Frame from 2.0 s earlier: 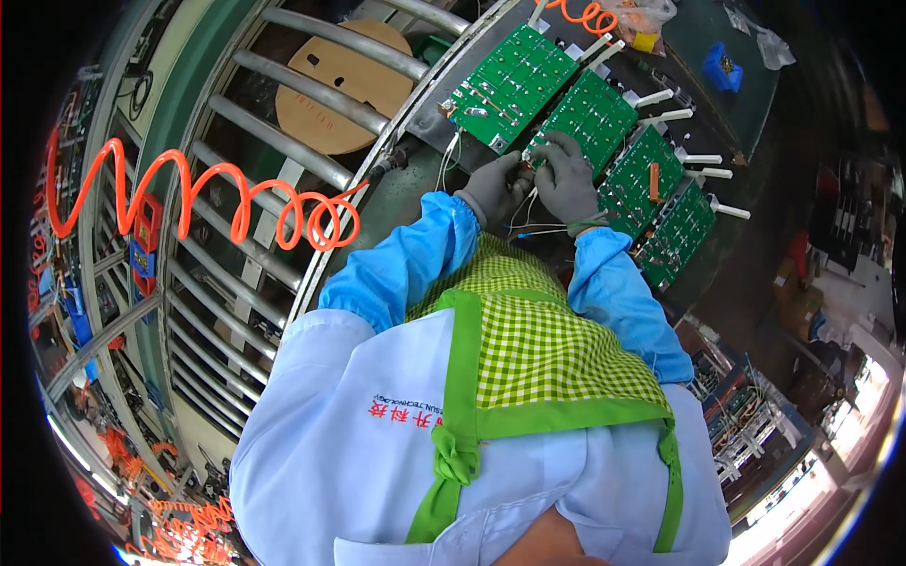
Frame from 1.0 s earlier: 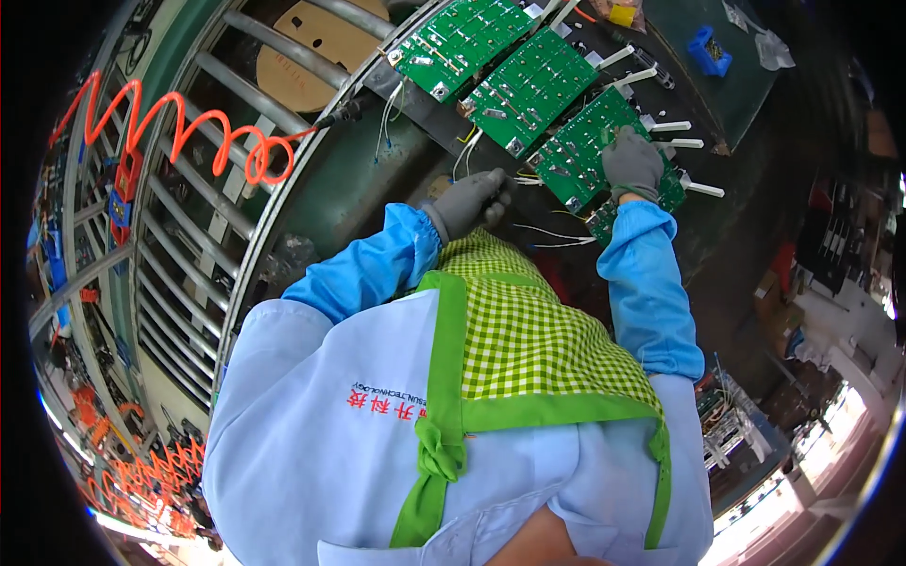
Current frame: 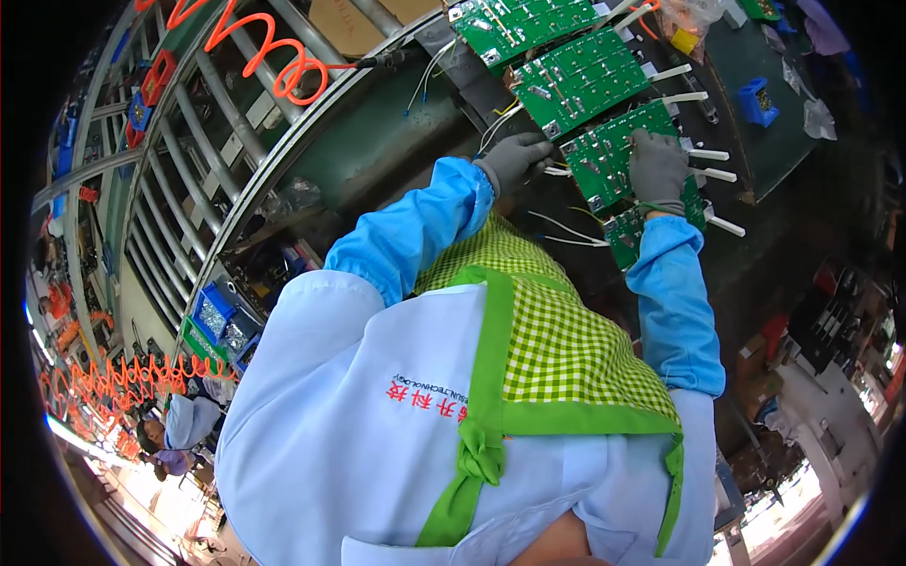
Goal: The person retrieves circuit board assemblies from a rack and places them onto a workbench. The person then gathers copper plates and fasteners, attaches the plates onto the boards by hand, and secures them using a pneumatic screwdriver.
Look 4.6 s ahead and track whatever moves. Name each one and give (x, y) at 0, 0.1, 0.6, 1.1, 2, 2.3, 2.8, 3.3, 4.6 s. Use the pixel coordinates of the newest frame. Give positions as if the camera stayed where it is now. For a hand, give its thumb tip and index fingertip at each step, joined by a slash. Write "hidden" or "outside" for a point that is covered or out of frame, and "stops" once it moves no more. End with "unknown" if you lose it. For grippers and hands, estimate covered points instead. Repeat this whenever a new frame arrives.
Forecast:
small copper plate: (635, 149) (634, 149) (633, 151) (572, 163) (560, 153) (563, 159) (567, 152) stops
left hand: (550, 145)/(554, 144) (550, 147)/(554, 147) (557, 147)/(563, 150) (560, 153)/(565, 158) (555, 168)/(564, 165) (564, 146)/(568, 155) stops
right hand: (638, 148)/(640, 141) (644, 145)/(644, 139) (640, 157)/(642, 148) (586, 180)/(588, 169) (562, 161)/(566, 151) (618, 217)/(632, 200) (644, 244)/(654, 246) (595, 170)/(599, 161) (654, 237)/(658, 229)

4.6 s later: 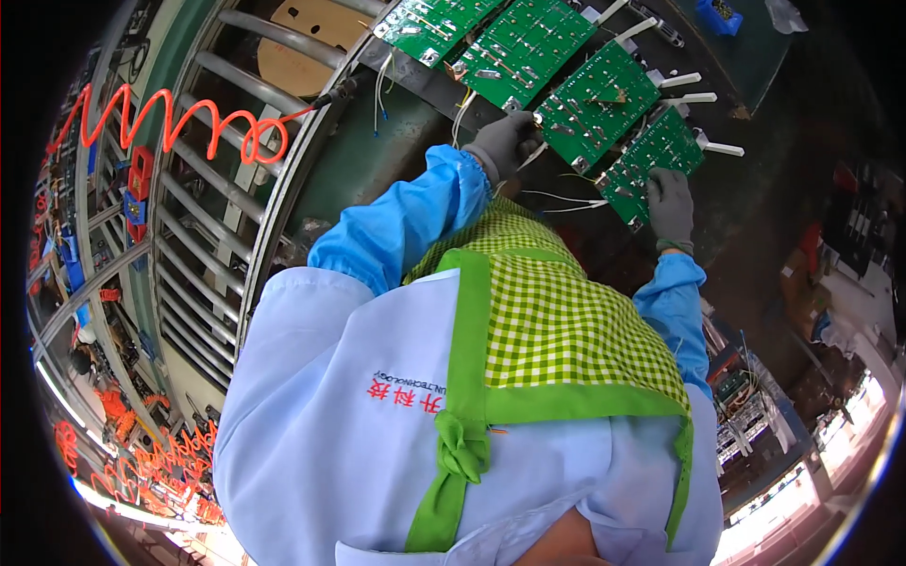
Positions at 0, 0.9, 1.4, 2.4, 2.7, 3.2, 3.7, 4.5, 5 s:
small copper plate: (609, 99) (609, 99) (609, 99) (609, 99) (609, 99) (609, 99) (612, 94) (576, 203) (592, 227)
left hand: (530, 119)/(535, 124) (537, 130)/(544, 123) (531, 117)/(540, 125) (538, 125)/(544, 127) (538, 124)/(543, 131) (524, 116)/(534, 123) (522, 198)/(530, 197) (575, 229)/(576, 223) (585, 169)/(589, 173)
right hand: (652, 181)/(654, 171) (543, 117)/(540, 100) (538, 120)/(537, 105) (545, 127)/(550, 117) (554, 129)/(549, 115) (572, 129)/(569, 119) (618, 104)/(618, 90) (585, 218)/(586, 207) (602, 236)/(600, 225)

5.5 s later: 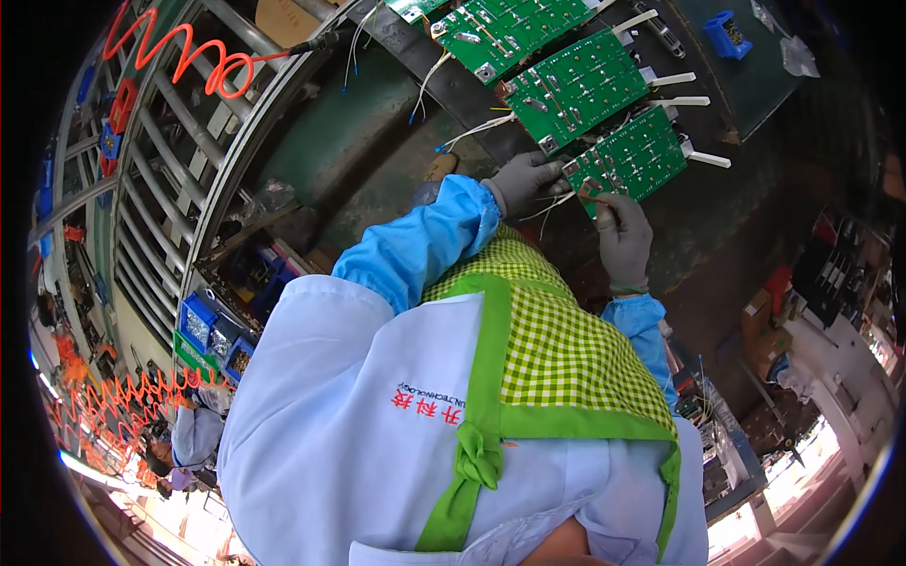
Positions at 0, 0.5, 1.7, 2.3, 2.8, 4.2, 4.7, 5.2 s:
small copper plate: (587, 191) (572, 172) (573, 170) (574, 178) (579, 179) (571, 182) (560, 172) (550, 163)
left hand: (561, 167)/(570, 166) (565, 179)/(573, 179) (562, 192)/(575, 177) (562, 192)/(571, 178) (566, 186)/(569, 180) (559, 193)/(570, 179) (552, 173)/(564, 169) (532, 154)/(544, 158)
right hand: (602, 207)/(604, 198) (580, 188)/(583, 178) (618, 184)/(626, 177) (580, 176)/(580, 165) (579, 174)/(583, 163) (576, 181)/(577, 170) (559, 170)/(564, 160) (551, 163)/(557, 158)

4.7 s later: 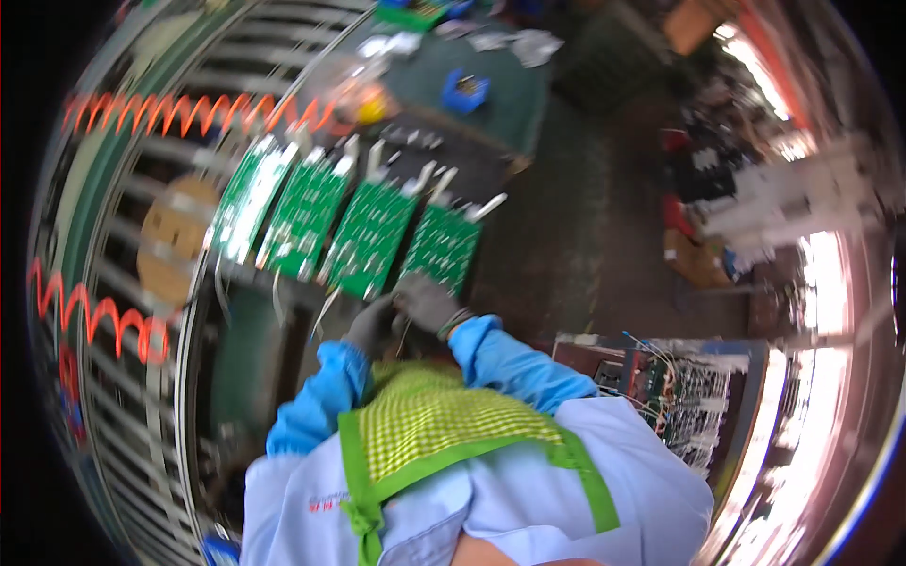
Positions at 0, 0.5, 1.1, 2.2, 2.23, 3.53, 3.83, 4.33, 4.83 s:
small copper plate: (398, 306) (394, 302) (398, 303) (400, 298) (401, 299) (359, 269) hidden hidden hidden
pneumatic screwdriver: (411, 137) (411, 137) (411, 137) (411, 137) (411, 137) (411, 137) (397, 136) (315, 6) outside
left hand: (402, 308)/(409, 298) (384, 302)/(394, 299) (390, 298)/(399, 301) (393, 294)/(402, 298) (392, 294)/(401, 299) (245, 266)/(263, 262) (239, 243)/(255, 243) (309, 94)/(315, 82) (325, 40)/(334, 40)
right hand: (401, 303)/(401, 293) (394, 302)/(397, 295) (399, 304)/(400, 298) (407, 304)/(405, 296) (408, 303)/(406, 296) (429, 146)/(422, 127) (421, 146)/(418, 130) (362, 52)/(370, 31) (358, 92)/(356, 55)

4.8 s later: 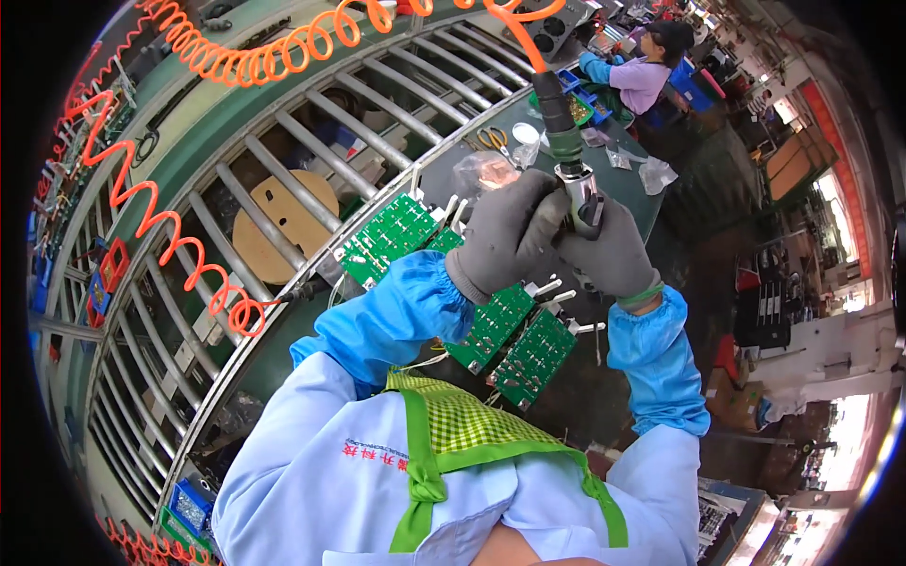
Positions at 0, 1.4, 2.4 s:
pneumatic screwdriver: (569, 156) (661, 174) (657, 150)
left hand: (566, 204)/(563, 197) (647, 246)/(619, 224) (628, 202)/(616, 192)
right hand: (559, 238)/(561, 201) (603, 257)/(612, 220) (598, 221)/(600, 203)

